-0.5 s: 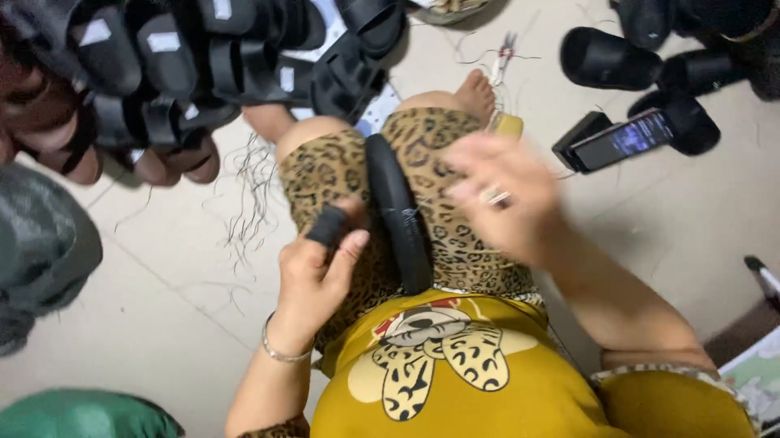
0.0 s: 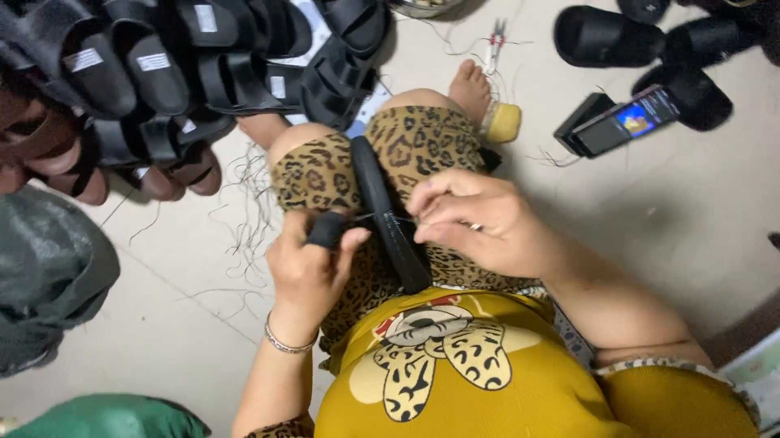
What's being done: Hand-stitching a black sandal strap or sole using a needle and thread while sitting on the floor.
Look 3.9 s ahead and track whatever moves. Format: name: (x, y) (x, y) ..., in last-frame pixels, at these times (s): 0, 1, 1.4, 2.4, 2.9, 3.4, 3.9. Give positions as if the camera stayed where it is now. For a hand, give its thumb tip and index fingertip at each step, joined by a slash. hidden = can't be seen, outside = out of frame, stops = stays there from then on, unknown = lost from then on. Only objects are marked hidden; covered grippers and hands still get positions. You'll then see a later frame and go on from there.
stitching awl: (467, 226) (456, 208) (453, 207) (380, 221) (385, 222) (462, 215) (473, 232)
left hand: (364, 234)/(341, 212) (366, 250)/(334, 181) (399, 249)/(359, 164) (330, 285)/(345, 267) (363, 258)/(363, 263) (361, 245)/(355, 241) (296, 224)/(283, 208)
right hand: (426, 231)/(416, 235) (459, 227)/(416, 214) (465, 236)/(417, 213) (405, 226)/(409, 213) (407, 236)/(409, 220) (464, 231)/(433, 219) (436, 246)/(429, 234)

